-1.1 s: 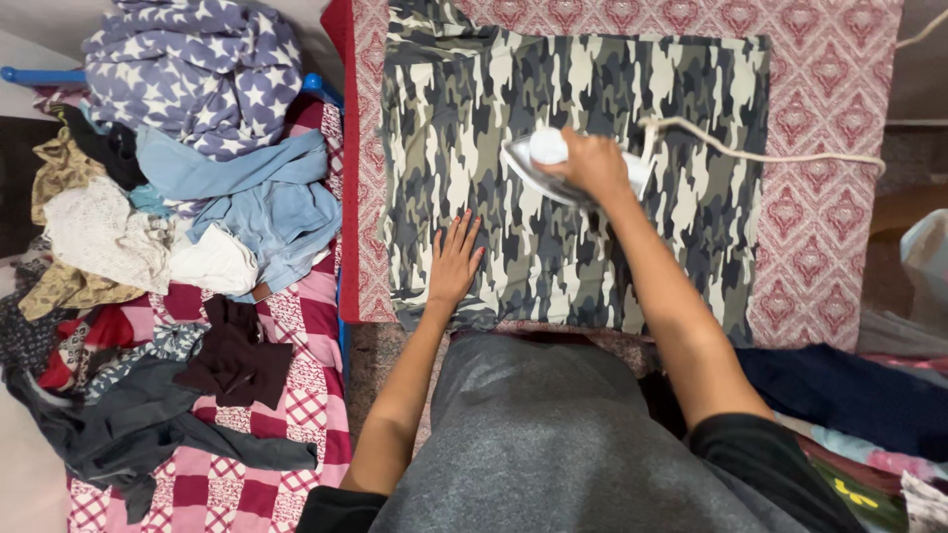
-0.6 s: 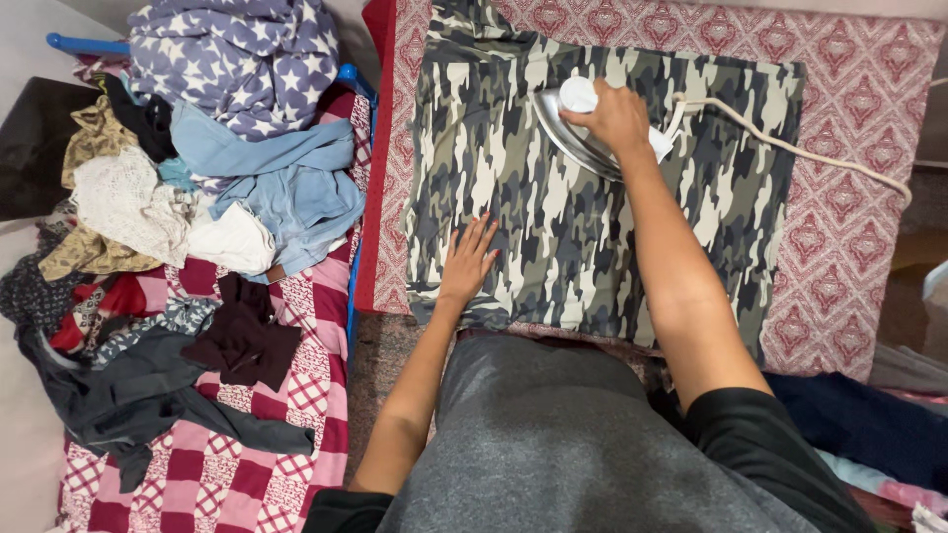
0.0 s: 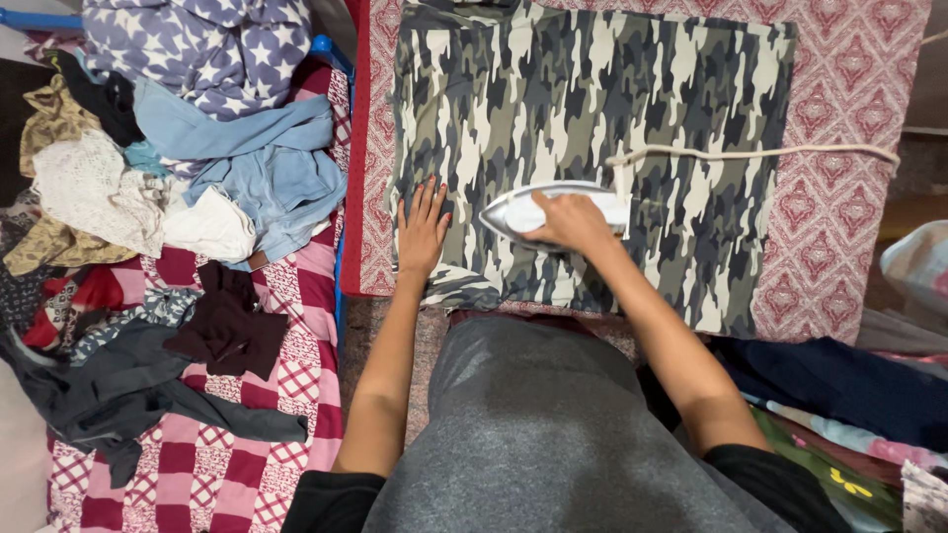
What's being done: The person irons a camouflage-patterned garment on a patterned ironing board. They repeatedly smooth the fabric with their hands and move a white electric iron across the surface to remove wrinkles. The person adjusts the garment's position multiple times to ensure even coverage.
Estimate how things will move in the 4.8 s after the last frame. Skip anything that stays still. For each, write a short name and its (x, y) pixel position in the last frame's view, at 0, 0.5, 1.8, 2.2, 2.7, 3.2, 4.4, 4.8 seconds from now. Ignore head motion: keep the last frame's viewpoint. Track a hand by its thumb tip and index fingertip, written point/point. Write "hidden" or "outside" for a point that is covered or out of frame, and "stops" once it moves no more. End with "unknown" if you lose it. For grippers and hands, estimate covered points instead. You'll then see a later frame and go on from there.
white electric iron: (557, 213) (553, 166) (578, 267) (578, 214) (584, 153) (591, 269) (591, 219) (641, 231)
right hand: (516, 237)/(537, 196) (505, 174)/(536, 137) (543, 303)/(553, 263) (538, 225)/(565, 195) (537, 151)/(574, 122) (550, 290)/(568, 259) (551, 225)/(576, 193) (604, 243)/(628, 211)

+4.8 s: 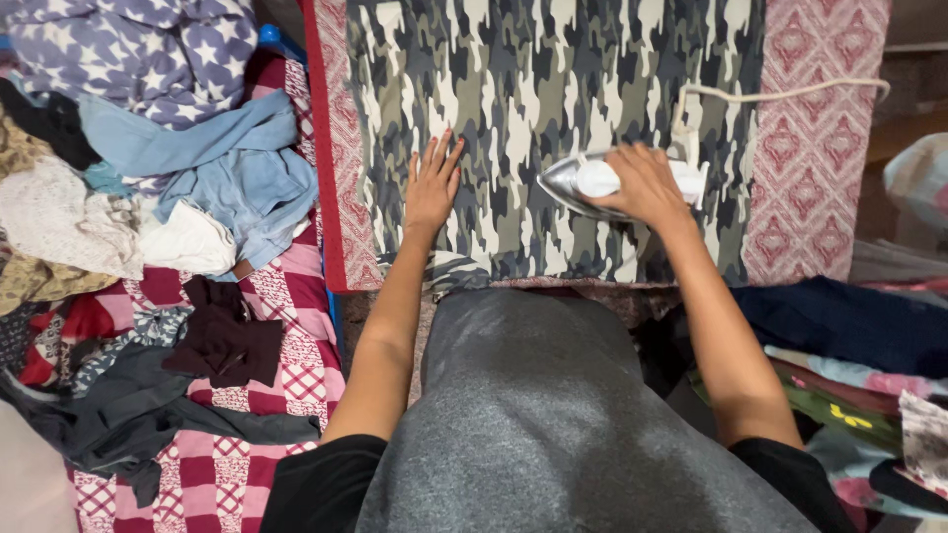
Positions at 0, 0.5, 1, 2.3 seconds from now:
white electric iron: (622, 184) (598, 220) (599, 190) (588, 225)
right hand: (585, 202)/(606, 165) (549, 268)/(557, 230) (555, 220)/(592, 193) (539, 245)/(582, 230)

